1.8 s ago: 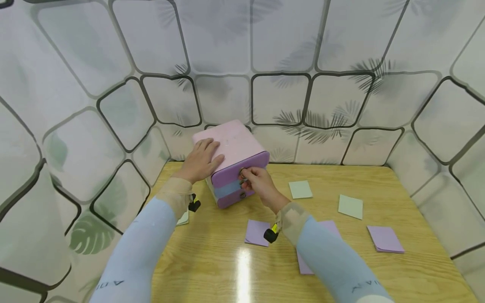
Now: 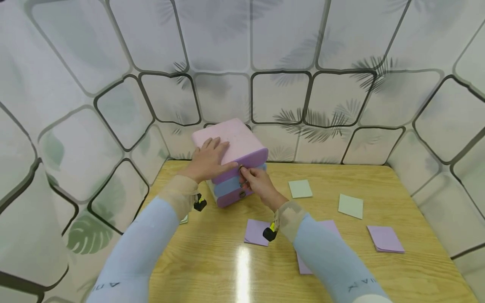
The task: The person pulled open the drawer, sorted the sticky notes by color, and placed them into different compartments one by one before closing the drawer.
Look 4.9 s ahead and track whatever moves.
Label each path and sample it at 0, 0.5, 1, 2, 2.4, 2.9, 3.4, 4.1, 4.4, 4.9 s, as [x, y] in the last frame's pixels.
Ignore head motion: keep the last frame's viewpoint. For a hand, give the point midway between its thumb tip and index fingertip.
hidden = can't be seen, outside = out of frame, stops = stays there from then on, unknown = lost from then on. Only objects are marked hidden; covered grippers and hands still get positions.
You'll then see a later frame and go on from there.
blue plastic drawer: [230, 185] [230, 185] [235, 183] [236, 183] [236, 183] [236, 183] [237, 183] [240, 185] [242, 186] [245, 189]
right hand: [241, 173] [242, 178] [245, 187] [242, 187] [240, 187] [242, 188] [244, 188] [246, 191] [248, 195] [252, 201]

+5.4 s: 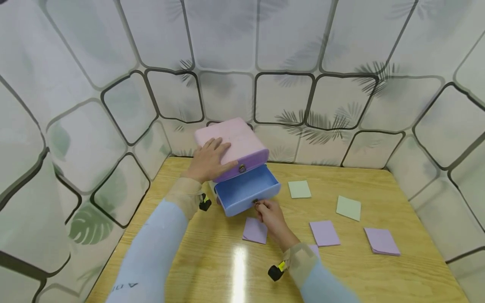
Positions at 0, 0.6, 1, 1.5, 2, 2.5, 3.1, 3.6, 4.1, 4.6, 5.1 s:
right hand: [257, 208] [259, 215] [258, 216] [259, 216] [264, 215] [268, 219] [269, 223] [266, 222] [263, 226] stops

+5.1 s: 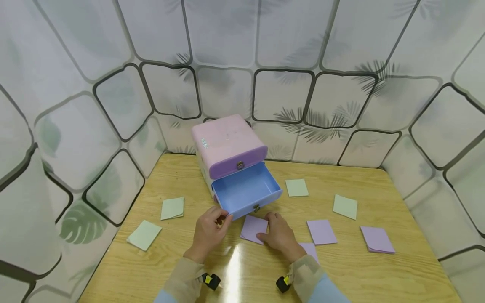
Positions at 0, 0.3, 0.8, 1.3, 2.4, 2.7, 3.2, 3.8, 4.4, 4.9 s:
purple sticky note pad: [254, 229] [255, 229] [264, 226] [275, 223] [278, 193] [270, 183] [263, 177] [254, 183] [249, 190] [249, 193]
right hand: [261, 227] [264, 225] [269, 213] [281, 207] [285, 180] [277, 172] [267, 165] [257, 170] [252, 178] [251, 182]

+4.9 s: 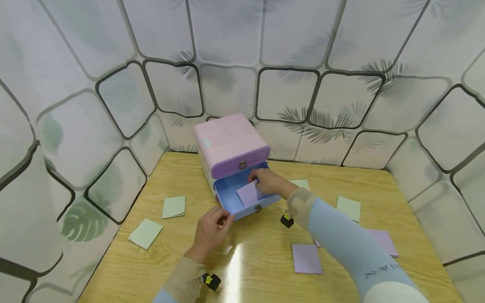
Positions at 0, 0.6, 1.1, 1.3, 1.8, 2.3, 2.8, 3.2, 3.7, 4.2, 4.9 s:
right hand: [253, 182] [252, 191] [254, 191] [254, 191] [255, 191] [254, 188] [269, 177] [294, 191] [305, 221] [301, 243] [300, 253]

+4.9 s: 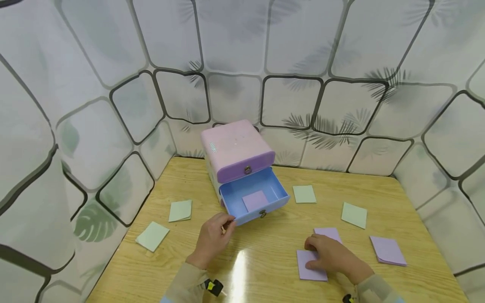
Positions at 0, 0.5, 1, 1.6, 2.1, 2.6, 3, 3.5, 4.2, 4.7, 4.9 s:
purple sticky note pad: [311, 265] [311, 265] [311, 265] [308, 265] [306, 253] [301, 238] [296, 227] [287, 213] [272, 196] [262, 187] [260, 189]
right hand: [305, 258] [305, 258] [306, 259] [302, 255] [300, 241] [296, 225] [292, 215] [283, 201] [268, 185] [259, 177] [256, 178]

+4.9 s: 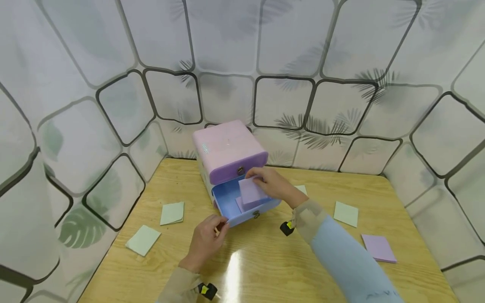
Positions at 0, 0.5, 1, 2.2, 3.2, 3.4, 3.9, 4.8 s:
purple sticky note pad: [253, 190] [251, 195] [249, 196] [247, 200] stops
right hand: [249, 179] [246, 185] [245, 187] [243, 194] unknown

